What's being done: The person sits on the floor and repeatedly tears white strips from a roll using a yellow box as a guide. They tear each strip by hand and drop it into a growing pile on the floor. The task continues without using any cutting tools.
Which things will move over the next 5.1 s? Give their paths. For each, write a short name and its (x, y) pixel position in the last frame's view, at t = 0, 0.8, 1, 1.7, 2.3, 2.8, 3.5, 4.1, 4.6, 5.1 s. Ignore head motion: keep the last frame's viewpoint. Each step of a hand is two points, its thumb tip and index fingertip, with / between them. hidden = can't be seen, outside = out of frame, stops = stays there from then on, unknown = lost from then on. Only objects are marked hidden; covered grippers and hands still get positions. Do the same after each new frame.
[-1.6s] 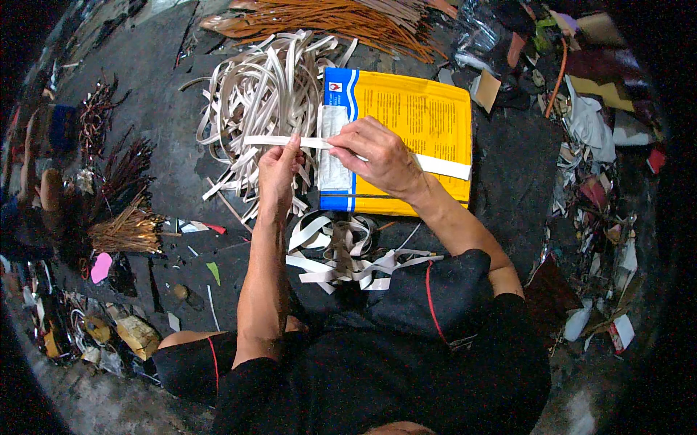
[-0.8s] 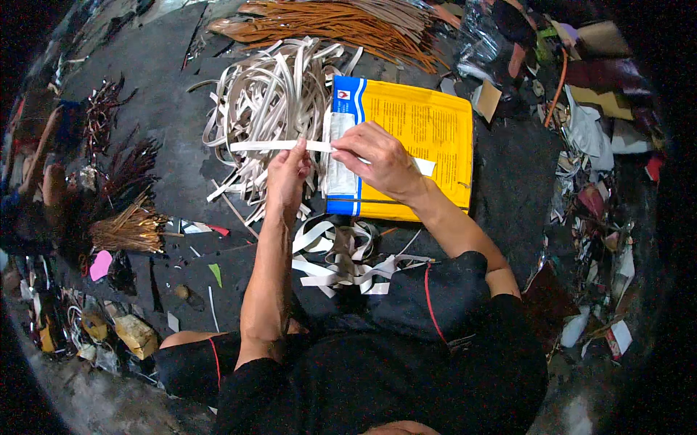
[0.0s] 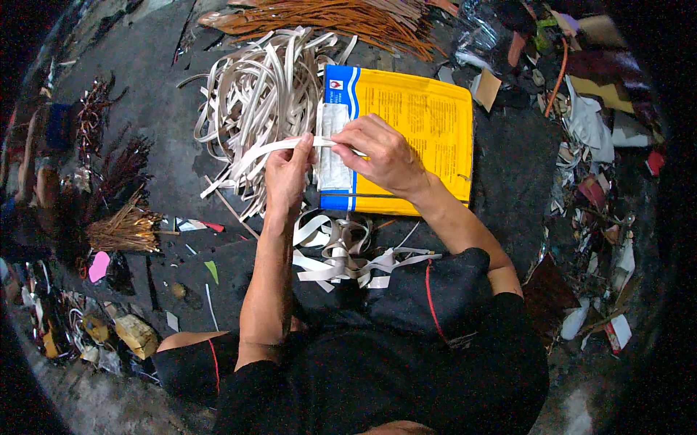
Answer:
narrow folded white strip: (292, 144) (290, 140) (286, 141) (285, 134) (233, 65) hidden hidden hidden hidden hidden
wide flat white strip: hidden hidden hidden hidden hidden hidden (386, 242) (367, 229) (377, 196) (419, 156)
left hand: (309, 136)/(315, 151) (283, 136)/(287, 153) (275, 138)/(280, 153) (297, 133)/(292, 129) (214, 53)/(218, 43) (240, 127)/(240, 116) (391, 237)/(394, 225) (301, 190)/(293, 194) (278, 177)/(278, 176) (354, 151)/(347, 146)
right hand: (341, 151)/(341, 142) (341, 148)/(340, 140) (340, 147)/(338, 140) (337, 144)/(349, 148) (431, 149)/(426, 134) (469, 215)/(464, 217) (386, 256)/(377, 243) (409, 254)/(410, 253) (490, 213)/(481, 205) (549, 178)/(552, 171)

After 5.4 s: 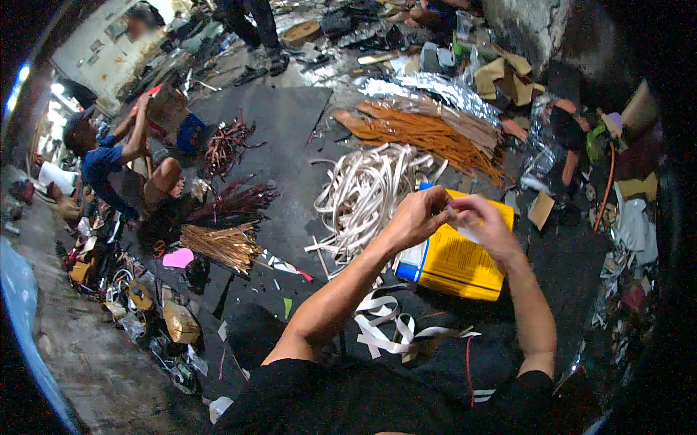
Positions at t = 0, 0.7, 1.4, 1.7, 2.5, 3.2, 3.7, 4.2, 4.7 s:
wide flat white strip: (468, 233) (431, 223) (437, 213) (441, 213) (443, 214) (437, 218) (438, 221) (437, 216) (438, 211)
left hand: (445, 212)/(445, 204) (375, 207)/(376, 201) (359, 189)/(359, 189) (366, 189)/(366, 190) (376, 191)/(374, 194) (377, 202)/(375, 205) (381, 207)/(379, 209) (379, 197)/(377, 199) (378, 185)/(376, 186)
right hand: (462, 210)/(457, 200) (453, 228)/(460, 231) (486, 228)/(494, 231) (490, 226)/(498, 229) (486, 223)/(499, 228) stops

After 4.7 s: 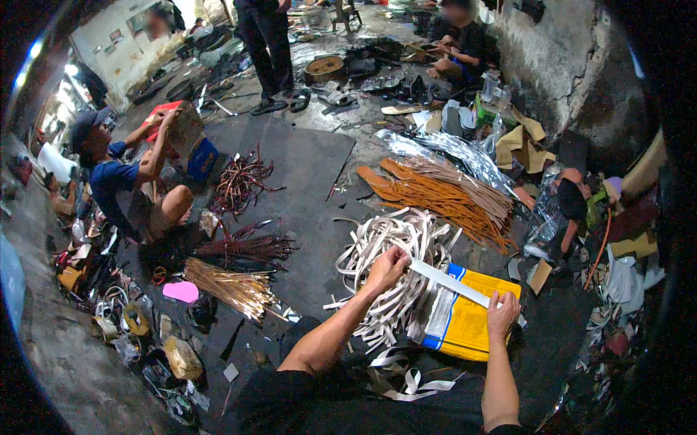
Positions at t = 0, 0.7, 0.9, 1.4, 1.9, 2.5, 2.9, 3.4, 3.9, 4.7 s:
wide flat white strip: (456, 286) (459, 287) (457, 287) (457, 286) (458, 287) (460, 293) (463, 307) stops
left hand: (408, 259)/(404, 259) (408, 262)/(404, 263) (406, 262)/(402, 263) (405, 261)/(401, 261) (406, 261)/(402, 263) (412, 273)/(409, 276) (422, 288)/(418, 289) (414, 293)/(412, 287) stops
right hand: (498, 293)/(503, 302) (498, 292)/(504, 302) (497, 290)/(503, 301) (497, 290)/(503, 301) (495, 291)/(503, 299) (508, 293)/(513, 298) (475, 289)/(490, 278) (465, 291)/(482, 278) stops

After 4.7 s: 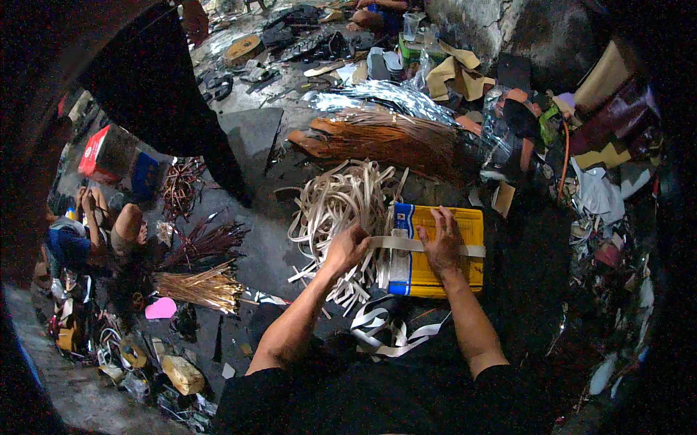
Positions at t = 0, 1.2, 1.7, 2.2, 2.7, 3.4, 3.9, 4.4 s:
left hand: (368, 239)/(363, 235) (369, 240)/(364, 235) (355, 229)/(351, 224) (352, 268)/(350, 271) (362, 310)/(359, 310) (355, 365)/(355, 360) (352, 367)/(358, 362) (353, 370)/(358, 363)
right hand: (424, 228)/(436, 210) (423, 227)/(438, 209) (423, 234)/(435, 214) (435, 241)/(444, 230) (428, 300)/(439, 280) (407, 356)/(406, 356) (407, 364)/(404, 368) (369, 364)/(369, 362)

